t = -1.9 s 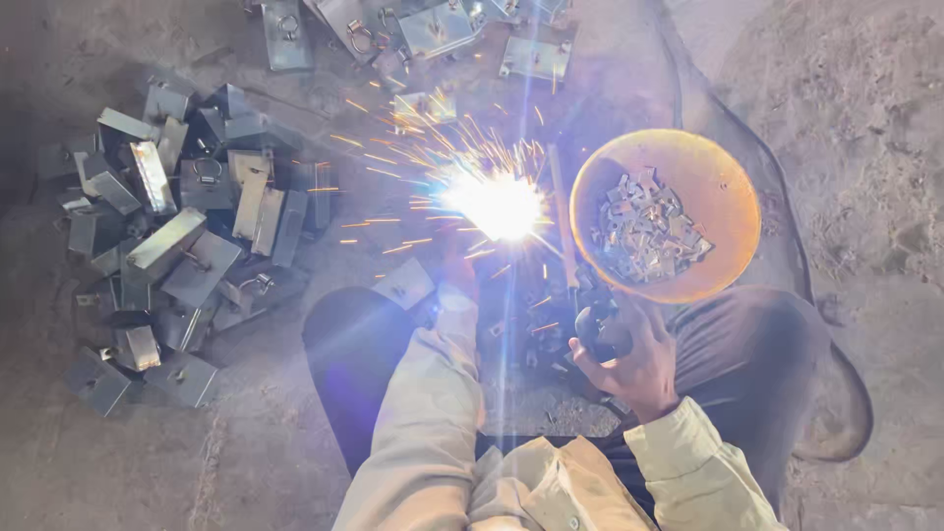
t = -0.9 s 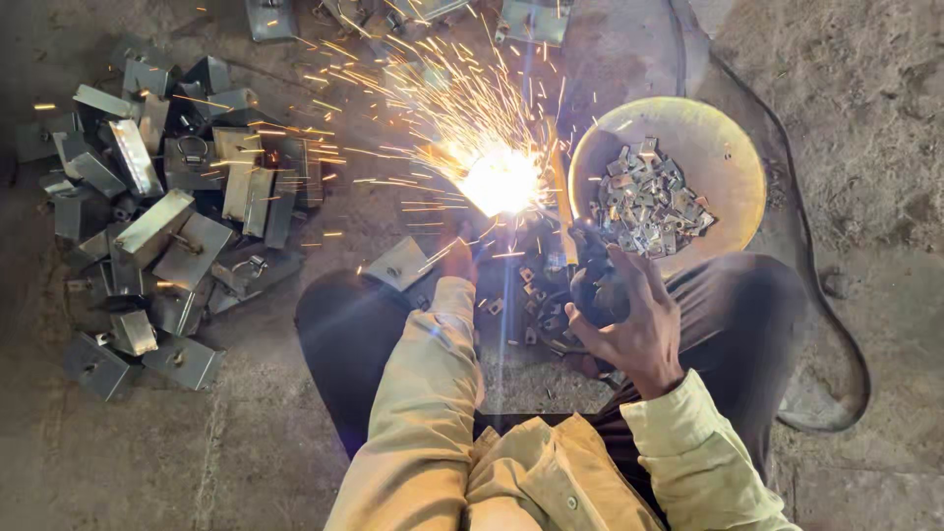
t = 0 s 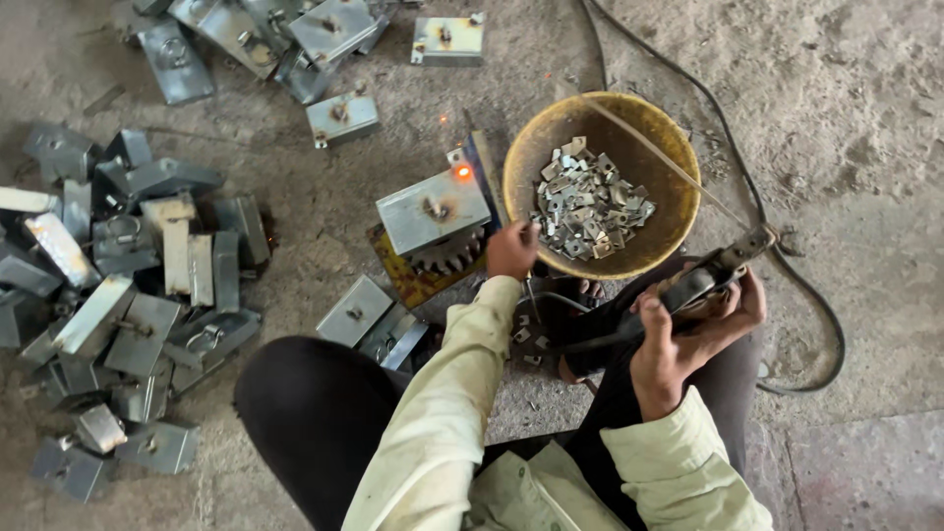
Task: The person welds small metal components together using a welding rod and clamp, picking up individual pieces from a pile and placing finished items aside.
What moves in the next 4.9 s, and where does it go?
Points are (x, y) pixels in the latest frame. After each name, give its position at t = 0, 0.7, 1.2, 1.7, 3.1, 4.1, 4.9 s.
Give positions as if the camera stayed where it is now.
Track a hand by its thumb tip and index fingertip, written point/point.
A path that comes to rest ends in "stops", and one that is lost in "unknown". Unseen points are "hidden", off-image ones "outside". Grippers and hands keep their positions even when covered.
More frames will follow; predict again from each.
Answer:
electrode holder with welding rod: (705, 280) (696, 270) (633, 280) (600, 297) (509, 349) (509, 349) (506, 340)
left hand: (532, 226)/(525, 228) (547, 209)/(542, 197) outside outside (408, 272)/(406, 273) (400, 272)/(400, 273) (411, 263)/(411, 264)
right hand: (649, 295)/(739, 270) (637, 297)/(740, 268) (588, 302)/(672, 268) (552, 314)/(628, 276) (494, 379)/(525, 315) (501, 383)/(523, 319) (489, 376)/(507, 321)

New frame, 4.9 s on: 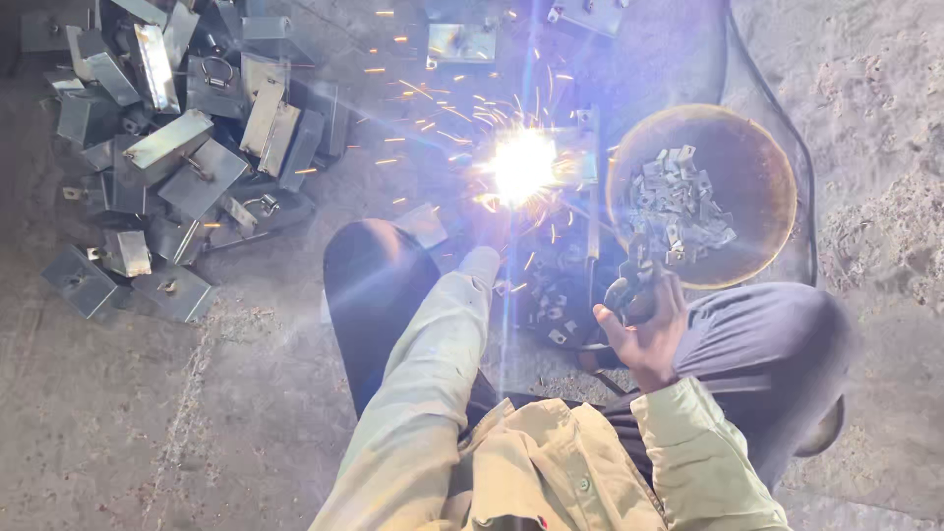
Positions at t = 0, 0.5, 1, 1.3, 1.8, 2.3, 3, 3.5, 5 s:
electrode holder with welding rod: (631, 280) (647, 273) (634, 271) (745, 275) (702, 285) (702, 280) (653, 291) (628, 290) (733, 251)
galvanized metal box: (549, 159) (549, 159) (549, 159) (549, 159) (551, 170) (539, 189) (504, 164) (498, 161) (496, 156)
small metal tab with hole: (492, 203) (490, 200) (489, 193) (500, 201) (505, 208) (552, 236) (547, 179) hidden hidden
left hand: (503, 203)/(499, 204) (502, 200)/(491, 200) (506, 194)/(484, 193) (505, 196)/(498, 198) (497, 143)/(480, 141) (489, 201)/(501, 205) (492, 201)/(492, 196) (495, 202)/(491, 193) (492, 195)/(491, 188)
right hand: (600, 308)/(639, 263) (625, 292)/(643, 267) (608, 297)/(642, 258) (734, 273)/(753, 260) (711, 276)/(693, 273) (712, 270)/(702, 267) (628, 326)/(678, 280) (607, 324)/(644, 277) (671, 288)/(762, 252)

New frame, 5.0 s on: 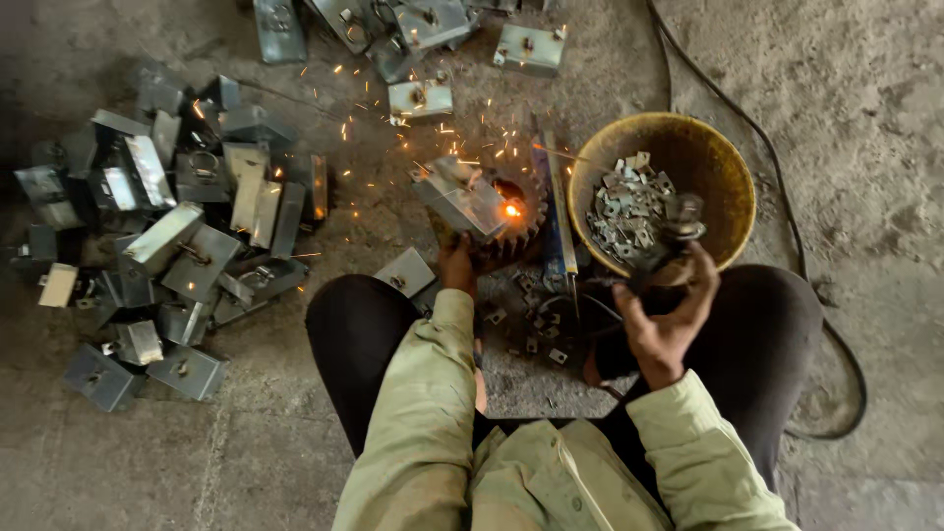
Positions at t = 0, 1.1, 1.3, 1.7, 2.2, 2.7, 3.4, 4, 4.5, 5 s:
electrode holder with welding rod: (667, 248) (653, 262) (650, 251) (623, 237) (623, 249) (613, 251) (640, 247) (733, 242) (768, 245) (840, 249)
galvanized metal box: (460, 198) hidden hidden hidden hidden hidden hidden outside stops
galvanized metal box: hidden (390, 370) (390, 370) (390, 370) (390, 370) (391, 376) (344, 384) (527, 179) (517, 188) (517, 188)
left hand: (468, 234)/(468, 228) (365, 341)/(353, 333) (386, 374)/(354, 353) (416, 342)/(391, 318) (407, 392)/(397, 390) (440, 401)/(393, 410) (364, 390)/(370, 402) (500, 218)/(481, 162) (604, 217)/(606, 201) (666, 256)/(671, 211)
right hand: (621, 290)/(691, 245) (630, 279)/(677, 248) (629, 272)/(678, 245) (606, 262)/(646, 230) (610, 266)/(644, 236) (599, 267)/(636, 235) (628, 259)/(666, 229) (694, 259)/(766, 236) (733, 258)/(806, 241) (803, 260)/(872, 257)

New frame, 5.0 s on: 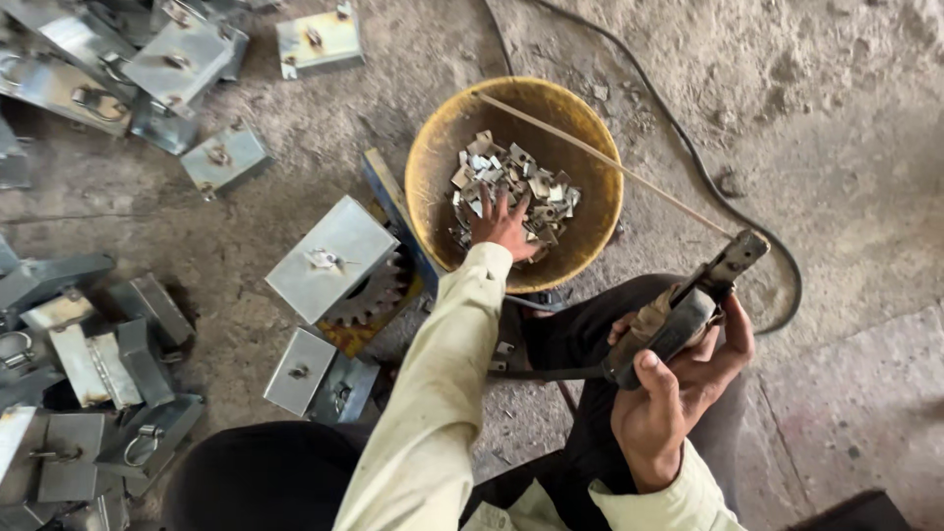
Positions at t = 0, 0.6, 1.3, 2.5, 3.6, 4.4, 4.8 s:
electrode holder with welding rod: (686, 313) (659, 319) (666, 307) (375, 435) (370, 448) (391, 437) (408, 425)
small metal tab with hole: hidden hidden (484, 201) (259, 331) (228, 343) (328, 317) (328, 317)
left hand: (540, 248)/(525, 191) (483, 233)/(475, 228) (500, 230)/(492, 212) (259, 341)/(255, 335) (227, 356)/(239, 354) (330, 306)/(328, 303) (329, 313)/(332, 313)
right hand: (644, 355)/(728, 302) (624, 358)/(705, 295) (626, 349)/(703, 282) (379, 461)/(368, 416) (374, 461)/(357, 432) (391, 460)/(396, 427) (412, 454)/(423, 399)

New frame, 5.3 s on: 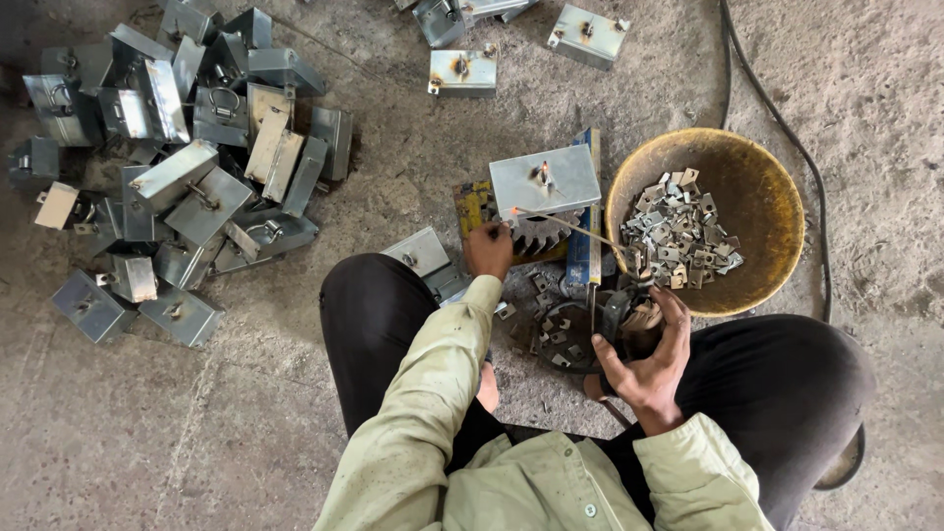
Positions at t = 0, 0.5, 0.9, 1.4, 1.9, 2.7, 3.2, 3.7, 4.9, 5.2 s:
electrode holder with welding rod: (631, 313) (626, 312) (622, 305) (619, 300) (623, 299) (705, 291) (742, 283) (641, 309) (619, 307) (628, 297)
galvanized metal box: (544, 181) (544, 181) (544, 181) (544, 181) (544, 181) (521, 201) (537, 202) (489, 182) stops
small metal tab with hole: (499, 229) (498, 228) (493, 224) hidden hidden (516, 253) (589, 238) hidden hidden hidden
left hand: (505, 224)/(501, 226) (504, 226)/(500, 227) (502, 225)/(499, 227) (502, 226)/(500, 227) (503, 221)/(501, 225) (464, 172)/(465, 187) (503, 231)/(505, 239) (490, 228)/(486, 219) stops
right hand: (604, 337)/(658, 292) (599, 332)/(653, 286) (597, 327)/(649, 281) (593, 324)/(642, 276) (595, 327)/(650, 284) (660, 312)/(741, 285) (694, 308)/(773, 283) (624, 338)/(680, 295) (597, 337)/(638, 284) (604, 331)/(650, 279)

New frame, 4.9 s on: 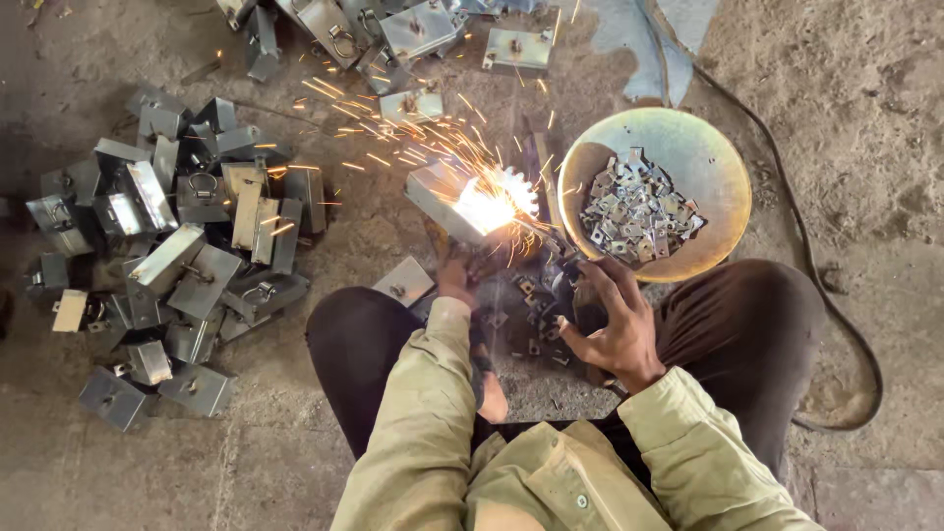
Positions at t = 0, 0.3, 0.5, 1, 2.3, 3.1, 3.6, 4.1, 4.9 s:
electrode holder with welding rod: (578, 288) (584, 277) (589, 276) (607, 263) (633, 252) (588, 268) (604, 271) (595, 280) (559, 295)
galvanized metal box: (457, 202) (455, 203) (454, 201) (457, 201) (504, 196) stops
small metal tab with hole: hidden hidden hidden hidden (475, 257) (490, 245) (478, 237) (463, 229) (466, 227)
left hand: (467, 247)/(465, 238) (467, 249)/(461, 240) (469, 249)/(466, 238) (466, 245)/(465, 241) (491, 258)/(474, 242) (492, 251)/(484, 238) (478, 242)/(458, 226) (467, 235)/(462, 242) (463, 235)/(462, 237)
right hand: (567, 321)/(588, 262) (571, 313)/(598, 255) (575, 308)/(601, 251) (587, 293)/(636, 245) (600, 273)/(675, 232) (562, 285)/(615, 240) (573, 286)/(634, 242) (570, 307)/(621, 259) (544, 332)/(578, 276)

